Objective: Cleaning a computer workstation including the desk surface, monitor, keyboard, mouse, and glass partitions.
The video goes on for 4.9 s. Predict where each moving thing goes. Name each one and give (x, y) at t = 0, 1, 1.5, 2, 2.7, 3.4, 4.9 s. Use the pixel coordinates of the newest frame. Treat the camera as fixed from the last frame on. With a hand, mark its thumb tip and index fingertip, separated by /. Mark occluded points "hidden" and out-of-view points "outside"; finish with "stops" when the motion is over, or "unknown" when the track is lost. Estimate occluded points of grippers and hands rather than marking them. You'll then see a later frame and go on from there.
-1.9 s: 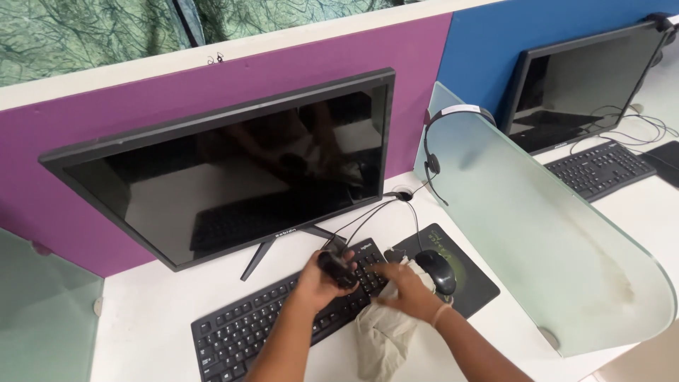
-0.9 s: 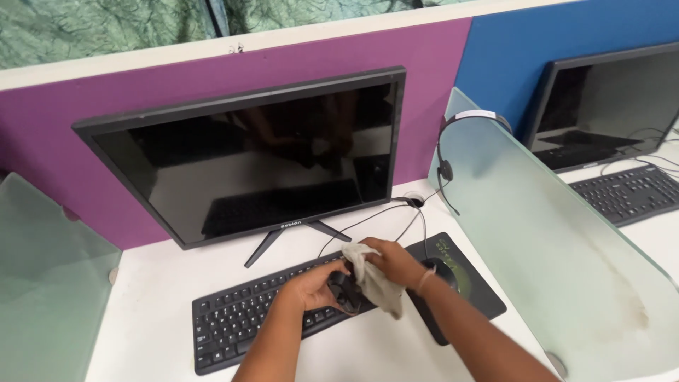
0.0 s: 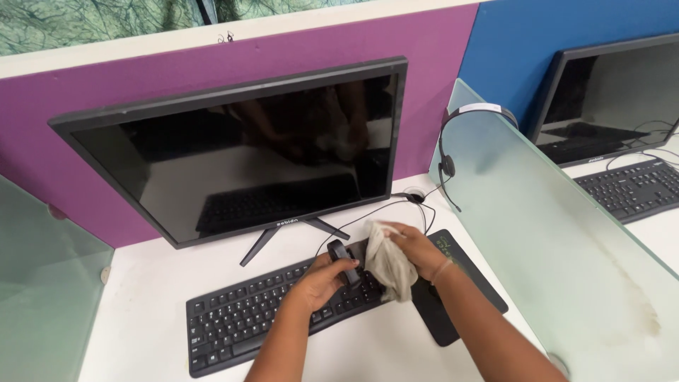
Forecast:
black clip-on webcam with white label: (345, 262) (335, 253) (341, 255) (345, 266) (368, 242) (372, 266) (391, 256)
beige cleaning cloth: (388, 263) (359, 250) (365, 255) (344, 248) (386, 244) (396, 298) (390, 311)
left hand: (354, 262)/(351, 256) (339, 243)/(345, 236) (349, 250)/(354, 235) (323, 236)/(349, 238) (354, 229)/(371, 224) (364, 232)/(381, 242) (376, 247)/(378, 224)
right hand: (384, 234)/(373, 234) (371, 254)/(356, 235) (373, 242)/(362, 221) (350, 259)/(335, 234) (377, 274)/(360, 250) (382, 271)/(370, 263) (409, 253)/(400, 250)

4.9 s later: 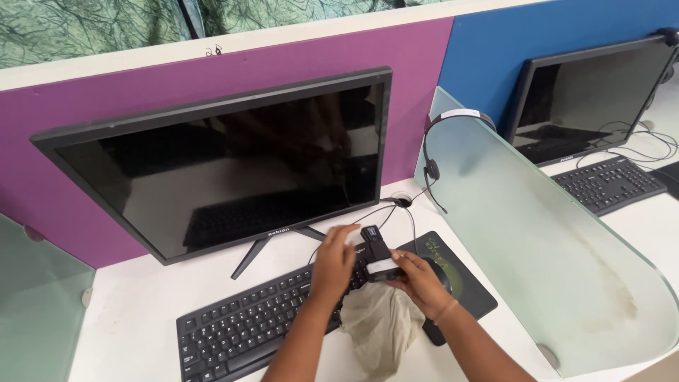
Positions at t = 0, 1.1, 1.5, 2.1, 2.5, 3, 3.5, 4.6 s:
black clip-on webcam with white label: (378, 258) (380, 240) (379, 234) (405, 172) (415, 128) (388, 72) (343, 88) (342, 96)
left hand: (363, 250)/(364, 227) (365, 241)/(378, 210) (360, 230)/(372, 212) (383, 163)/(391, 138) (395, 116)/(400, 95) (367, 62)/(374, 36) (319, 77)/(334, 61) (341, 78)/(335, 76)
right hand: (396, 254)/(387, 252) (399, 238)/(385, 230) (393, 236)/(386, 228) (419, 182)/(414, 173) (431, 137)/(427, 129) (403, 83)/(399, 72) (357, 90)/(359, 87) (358, 106)/(362, 80)

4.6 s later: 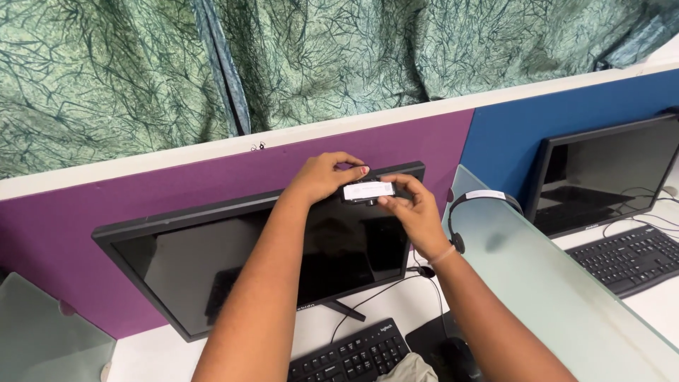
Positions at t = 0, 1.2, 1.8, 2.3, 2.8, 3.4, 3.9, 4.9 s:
black clip-on webcam with white label: (367, 188) (366, 200) (362, 189) (359, 191) (356, 192) (359, 191) (356, 192) (343, 192)
beige cleaning cloth: (411, 371) (411, 371) (411, 371) (411, 371) (411, 371) (411, 371) (411, 371) outside
left hand: (366, 171)/(359, 165) (366, 167)/(346, 171) (351, 157)/(346, 168) (360, 164)/(343, 171) (359, 156)/(348, 161) (360, 160)/(349, 162) (345, 150)/(344, 154) (239, 367)/(228, 341)
right hand: (384, 200)/(387, 174) (378, 227)/(388, 194) (381, 194)/(383, 179) (376, 202)/(382, 184) (375, 207)/(383, 176) (377, 204)/(378, 181) (374, 213)/(378, 179) outside/(365, 365)

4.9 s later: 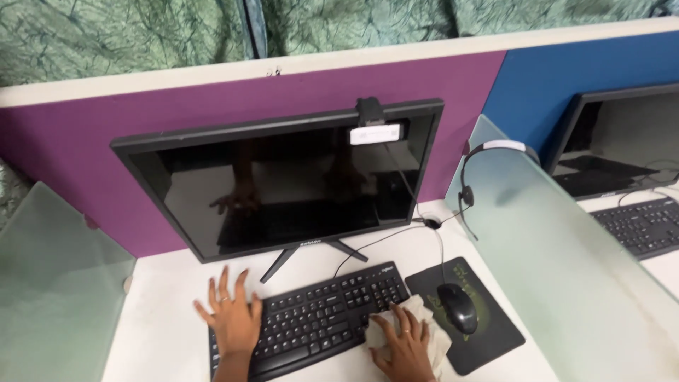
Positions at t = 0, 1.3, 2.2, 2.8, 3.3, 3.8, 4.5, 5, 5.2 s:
beige cleaning cloth: (408, 329) (213, 334) (373, 325) (404, 286) (353, 327) (230, 363) (395, 304) (314, 288) (351, 277)
left hand: (259, 295)/(250, 271) (234, 341)/(227, 328) (231, 333)/(219, 319) (227, 335)/(219, 327) (231, 335)/(225, 325) (235, 326)/(226, 319) (222, 315)/(226, 330) (218, 326)/(219, 333) (213, 326)/(216, 325)
right hand: (375, 345)/(376, 306) (241, 352)/(223, 336) (380, 347)/(378, 322) (420, 303)/(408, 275) (371, 341)/(359, 323) outside/(247, 373) (412, 279)/(415, 279) (340, 307)/(325, 294) (359, 301)/(352, 287)

